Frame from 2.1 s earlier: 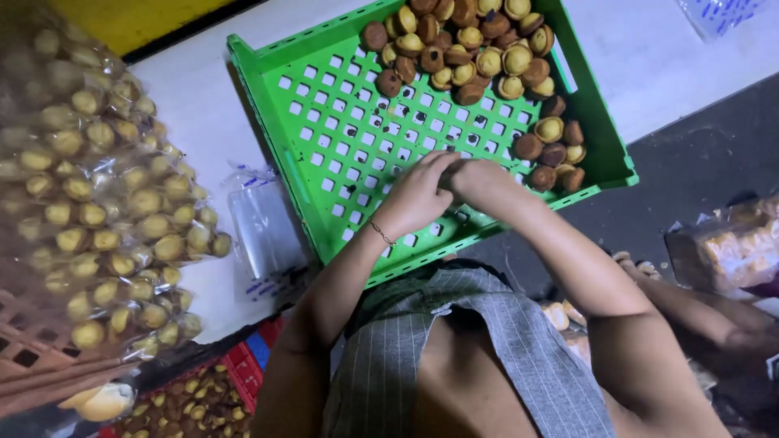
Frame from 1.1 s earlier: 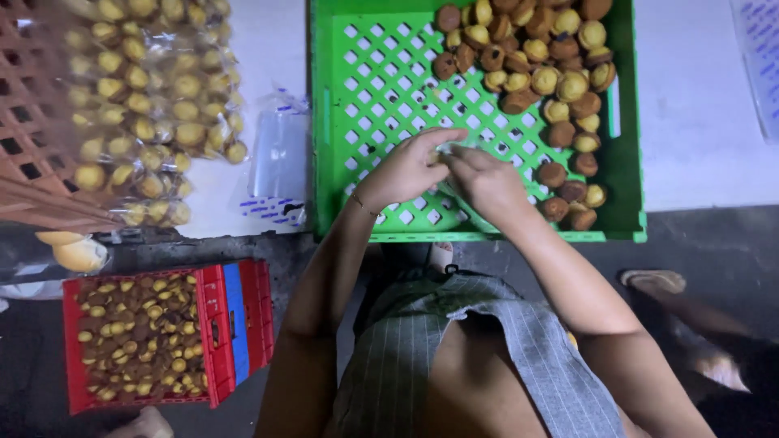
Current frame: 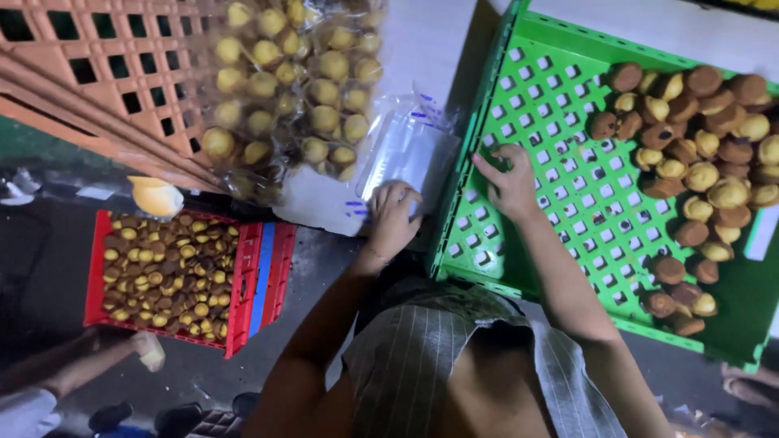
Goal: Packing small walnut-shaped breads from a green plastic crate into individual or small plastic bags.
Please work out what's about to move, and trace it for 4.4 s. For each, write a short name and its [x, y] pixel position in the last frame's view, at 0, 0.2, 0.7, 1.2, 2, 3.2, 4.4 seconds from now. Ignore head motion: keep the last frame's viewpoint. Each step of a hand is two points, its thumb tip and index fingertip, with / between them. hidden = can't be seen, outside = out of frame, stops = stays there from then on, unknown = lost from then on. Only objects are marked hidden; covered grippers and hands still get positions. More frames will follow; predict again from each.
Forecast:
small clear plastic bag: hidden [397, 182] [582, 287] [551, 271] [543, 255] [660, 258] [574, 261]
stack of walnut breads: hidden hidden hidden hidden [715, 217] [640, 245] [571, 261]
left hand: [420, 218]/[418, 203] [404, 187]/[411, 190] [571, 315]/[569, 318] [512, 267]/[528, 257] [508, 236]/[524, 240] [693, 350]/[690, 347] [567, 269]/[604, 256]
right hand: [492, 169]/[473, 157] [506, 191]/[493, 183] [620, 249]/[619, 245] [710, 238]/[732, 241] [685, 229]/[728, 206] [610, 239]/[680, 240] [580, 283]/[571, 289]

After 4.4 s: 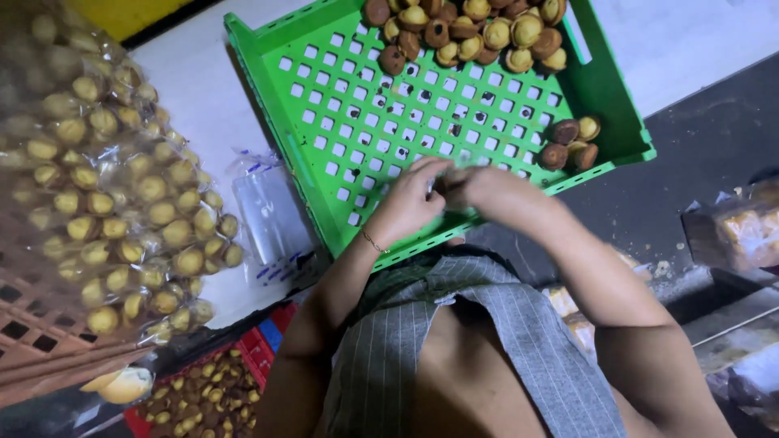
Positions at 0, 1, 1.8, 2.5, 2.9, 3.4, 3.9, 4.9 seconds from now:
small clear plastic bag: [438, 189] [465, 190] hidden hidden hidden hidden hidden hidden
small clear plastic bag: hidden hidden hidden [428, 205] [435, 212] [427, 220] [407, 218] [432, 164]
stack of walnut breads: [436, 190] [454, 188] hidden hidden hidden hidden hidden hidden
stack of walnut breads: hidden hidden hidden hidden hidden [505, 24] outside [408, 80]
left hand: [434, 200]/[453, 168] [471, 189]/[464, 160] [316, 236]/[308, 234] [435, 232]/[431, 230] [402, 219]/[415, 208] [394, 246]/[407, 232] [369, 232]/[389, 226] [399, 176]/[410, 152]
right hand: [460, 200]/[456, 210] [480, 186]/[484, 179] [414, 158]/[425, 147] [426, 169]/[415, 162] [541, 131]/[542, 117] [496, 44]/[497, 9] outside [418, 107]/[405, 45]

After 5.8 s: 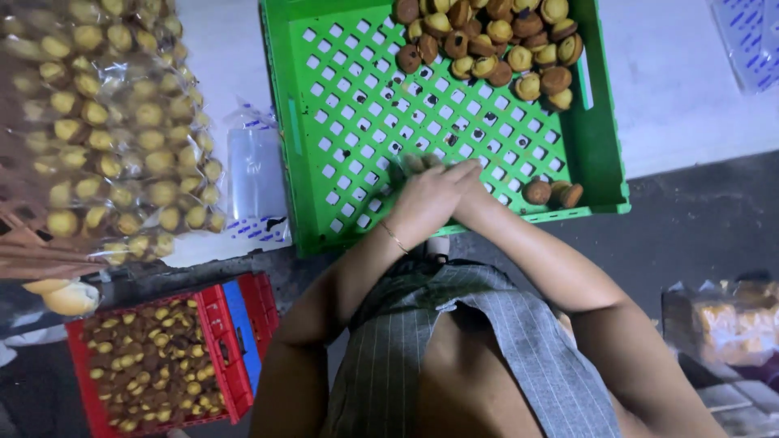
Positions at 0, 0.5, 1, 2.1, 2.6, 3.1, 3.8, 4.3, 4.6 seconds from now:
small clear plastic bag: [426, 170] [433, 193] [431, 194] [414, 206] [152, 104] hidden hidden hidden hidden
small clear plastic bag: hidden hidden hidden hidden hidden hidden [410, 219] [392, 212] [375, 216]
stack of walnut breads: [424, 168] [430, 191] [428, 194] [407, 209] [156, 104] hidden hidden hidden hidden
left hand: [450, 189]/[480, 168] [401, 197]/[436, 172] [415, 198]/[448, 167] [438, 221]/[422, 184] [133, 96]/[128, 105] [112, 86]/[111, 117] [412, 214]/[402, 203] [358, 216]/[367, 207] [332, 221]/[350, 218]
right hand: [439, 190]/[430, 181] [445, 219]/[454, 202] [459, 198]/[449, 207] [423, 205]/[433, 203] [389, 167]/[385, 162] [421, 185]/[420, 181] [405, 207]/[402, 199] [462, 146]/[462, 119] [488, 32]/[516, 10]

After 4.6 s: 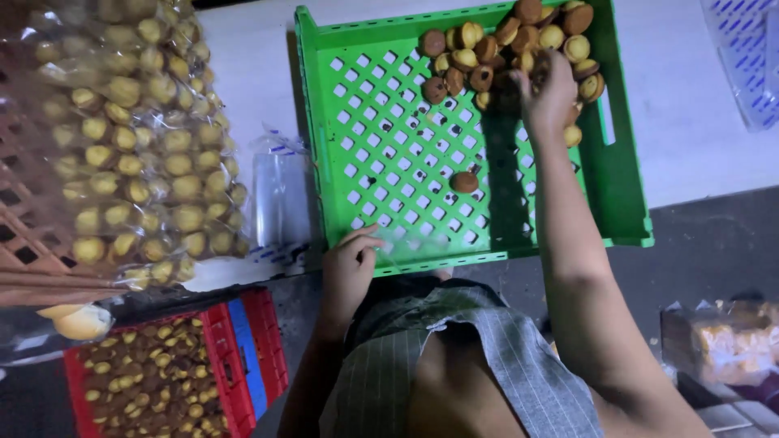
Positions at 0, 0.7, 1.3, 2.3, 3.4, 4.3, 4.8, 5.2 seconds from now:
small clear plastic bag: [408, 246] [404, 241] [479, 231] [430, 203] [415, 190] [345, 173] [236, 135] [124, 93]
stack of walnut breads: [531, 71] [501, 98] [477, 165] [425, 206] [399, 184] [333, 160] [236, 135] hidden
left hand: [365, 250]/[382, 248] [367, 230]/[385, 236] [446, 235]/[457, 217] [414, 213]/[433, 175] [392, 197]/[419, 152] [325, 164]/[347, 146] [214, 131]/[224, 132] [138, 113]/[147, 110]
right hand: [514, 70]/[542, 52] [493, 122]/[502, 84] [470, 183]/[481, 142] [505, 136]/[516, 137] [525, 156]/[523, 144] [373, 169]/[383, 171] [375, 185]/[375, 163] [420, 192]/[419, 180]

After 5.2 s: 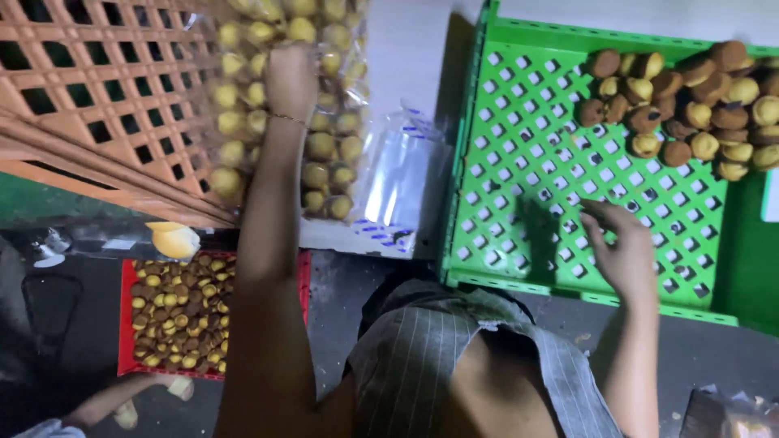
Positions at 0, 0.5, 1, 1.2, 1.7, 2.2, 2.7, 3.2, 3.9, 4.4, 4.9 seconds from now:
small clear plastic bag: hidden [398, 191] [613, 266] [645, 274] [541, 244] [538, 240] [575, 259] [622, 274] [597, 245] [571, 183] [573, 219]
stack of walnut breads: hidden hidden hidden hidden [656, 154] [643, 122] [743, 73] [713, 142] [696, 70] [566, 179] [568, 222]
left hand: [303, 60]/[312, 59] [411, 222]/[410, 215] [618, 250]/[604, 240] [649, 268]/[649, 259] [502, 239]/[516, 230] [498, 227]/[516, 223] [528, 254]/[548, 250] [571, 269]/[596, 266] [566, 222]/[588, 215] [609, 221]/[642, 206] [551, 222]/[574, 190]
right hand: [583, 218]/[580, 205] [511, 145]/[478, 130] [616, 248]/[625, 246] [647, 229]/[647, 227] [644, 158]/[669, 136] [629, 140]/[652, 115] [732, 96]/[764, 70] [691, 151]/[732, 127] [705, 96]/[718, 41] [563, 211]/[568, 182] [587, 173]/[594, 151]

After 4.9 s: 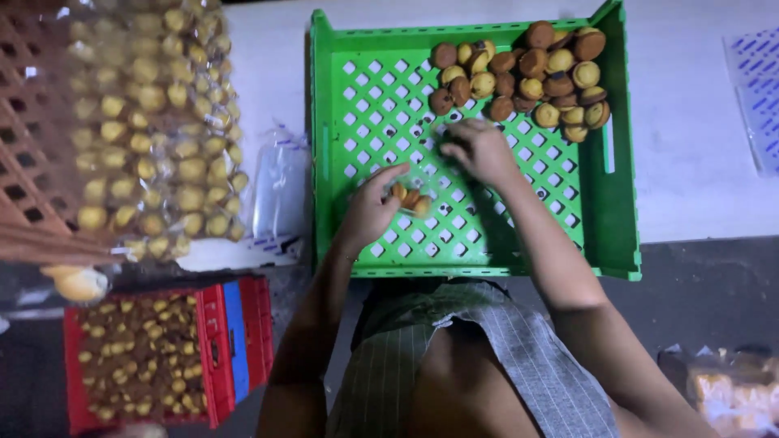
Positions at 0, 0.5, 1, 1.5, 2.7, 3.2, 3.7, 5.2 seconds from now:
small clear plastic bag: [414, 195] [438, 198] [408, 194] [397, 183] [414, 197] [386, 194] [113, 97] hidden
stack of walnut breads: [410, 198] [435, 203] [403, 200] [392, 187] [407, 193] [389, 195] hidden hidden
walnut-shaped bread: hidden [456, 170] [497, 143] [506, 146] [409, 190] hidden hidden hidden
left hand: [394, 201]/[409, 168] [420, 209]/[433, 170] [388, 200]/[404, 165] [378, 192]/[401, 156] [411, 206]/[424, 167] [372, 186]/[374, 192] [142, 102]/[100, 72] [370, 245]/[362, 219]
right hand: [439, 152]/[442, 131] [466, 157]/[462, 151] [510, 128]/[507, 129] [496, 157]/[508, 125] [408, 203]/[409, 198] [412, 183]/[405, 178] [415, 173]/[414, 169] [402, 200]/[401, 207]

